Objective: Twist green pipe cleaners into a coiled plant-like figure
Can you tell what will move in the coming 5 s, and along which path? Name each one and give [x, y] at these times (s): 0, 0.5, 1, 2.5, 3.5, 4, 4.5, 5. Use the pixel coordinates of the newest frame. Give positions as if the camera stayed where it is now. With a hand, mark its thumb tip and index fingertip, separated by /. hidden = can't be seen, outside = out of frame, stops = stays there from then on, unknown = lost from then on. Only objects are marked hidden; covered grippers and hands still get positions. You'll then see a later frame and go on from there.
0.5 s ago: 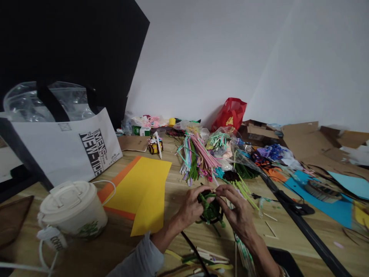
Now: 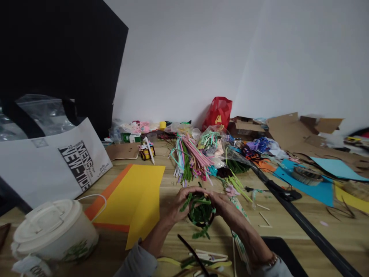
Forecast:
green pipe cleaner coiled figure: [200, 211] [200, 215] [201, 216] [207, 219] [210, 221] [210, 222] [210, 210] [209, 210]
left hand: [205, 200]/[209, 195] [205, 203]/[205, 199] [204, 205]/[202, 200] [218, 220]/[212, 206] [213, 214]/[213, 204] [212, 212]/[211, 203] unknown
right hand: [209, 193]/[207, 206] [208, 197]/[208, 202] [214, 190]/[214, 192] [214, 189]/[216, 198] [218, 189]/[222, 198] [214, 193]/[215, 199] [215, 193]/[219, 196] [215, 193]/[218, 196]

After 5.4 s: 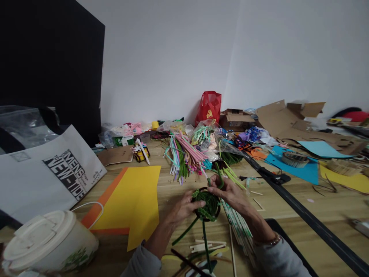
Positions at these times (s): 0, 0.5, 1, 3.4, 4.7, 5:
green pipe cleaner coiled figure: [206, 205] [206, 204] [199, 201] [193, 207] stops
left hand: [208, 204]/[210, 194] [208, 204]/[208, 195] [204, 198]/[206, 192] [200, 194]/[199, 193] [197, 190]/[195, 190] [198, 191]/[196, 191]
right hand: [209, 188]/[213, 188] [207, 188]/[212, 187] [211, 187]/[205, 180] [205, 193]/[201, 197] [209, 183]/[220, 165] [202, 189]/[200, 184]

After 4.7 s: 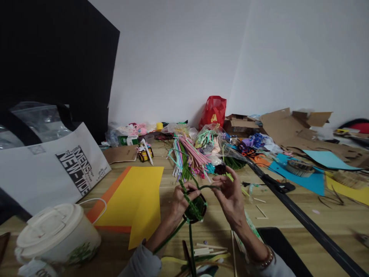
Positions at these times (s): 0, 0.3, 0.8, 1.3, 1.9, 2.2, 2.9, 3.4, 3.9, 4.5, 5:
green pipe cleaner coiled figure: [195, 208] [196, 209] [196, 209] [194, 211] [186, 215] [186, 217] [197, 206] [199, 202] [199, 201] [199, 201] [194, 197]
left hand: [201, 192]/[198, 192] [202, 193]/[200, 193] [201, 193]/[199, 193] [204, 198]/[200, 196] [200, 207]/[197, 203] [200, 208]/[196, 204] [198, 199]/[200, 198] [199, 195]/[203, 192] [200, 195]/[203, 192] [199, 195]/[202, 192] [197, 189]/[201, 184]
right hand: [214, 186]/[225, 168] [206, 191]/[204, 186] [207, 192]/[202, 194] [206, 199]/[197, 194] [201, 205]/[193, 202] [201, 204]/[197, 208] [206, 198]/[204, 202] [205, 195]/[205, 200] [210, 201]/[203, 197] [207, 193]/[208, 204] [226, 180]/[220, 175]

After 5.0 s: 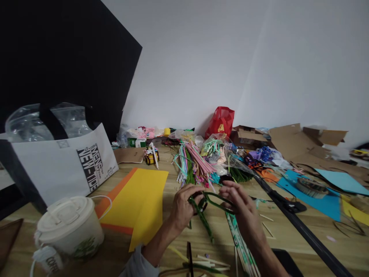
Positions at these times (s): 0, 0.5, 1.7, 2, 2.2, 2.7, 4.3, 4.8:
green pipe cleaner coiled figure: [199, 204] [201, 220] [201, 219] [198, 221] [198, 229] [199, 229] [201, 236] [204, 226]
left hand: [202, 195]/[207, 192] [212, 207]/[213, 203] [210, 204]/[210, 205] [210, 207]/[210, 209] [213, 215]/[213, 216] [214, 217]/[212, 218] [217, 220]/[220, 220] [215, 212]/[216, 212]
right hand: [232, 190]/[226, 184] [217, 206]/[215, 203] [210, 201]/[211, 203] [212, 208]/[212, 200] [214, 217]/[211, 202] [214, 216]/[214, 216] [222, 226]/[220, 220] [216, 210]/[217, 209]

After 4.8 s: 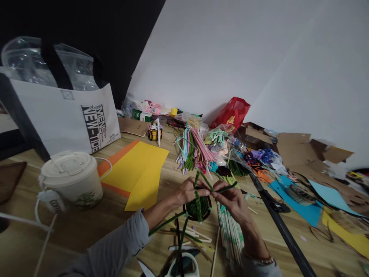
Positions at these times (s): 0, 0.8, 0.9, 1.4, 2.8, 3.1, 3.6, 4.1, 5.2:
green pipe cleaner coiled figure: [198, 205] [208, 200] [213, 204] [201, 207] [194, 202] [193, 203] [192, 203] [193, 205] [194, 207]
left hand: [212, 195]/[212, 196] [205, 192]/[213, 184] [202, 176]/[213, 185] [208, 189]/[207, 190] unknown
right hand: [213, 194]/[214, 194] [217, 184]/[217, 183] [218, 185]/[218, 184] [210, 187]/[208, 189] [203, 187]/[198, 194] [206, 187]/[200, 194] [207, 187]/[199, 192] [204, 191]/[201, 192] [201, 191]/[203, 196]

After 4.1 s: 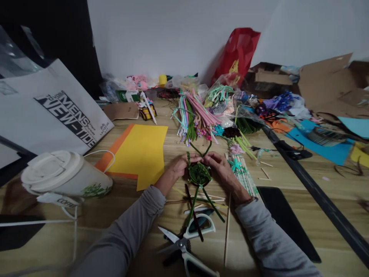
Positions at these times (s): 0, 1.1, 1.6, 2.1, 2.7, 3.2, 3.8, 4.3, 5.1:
green pipe cleaner coiled figure: [199, 174] [200, 176] [193, 177] [194, 183] [205, 181] [201, 181] [201, 180] [204, 182] [194, 185]
right hand: [207, 159]/[206, 160] [205, 159]/[208, 163] [206, 163]/[200, 160] [207, 165]/[205, 168] [209, 160]/[211, 160] [208, 161]/[210, 163] [207, 161]/[212, 165] [207, 161]/[213, 165] [210, 165]/[208, 165]

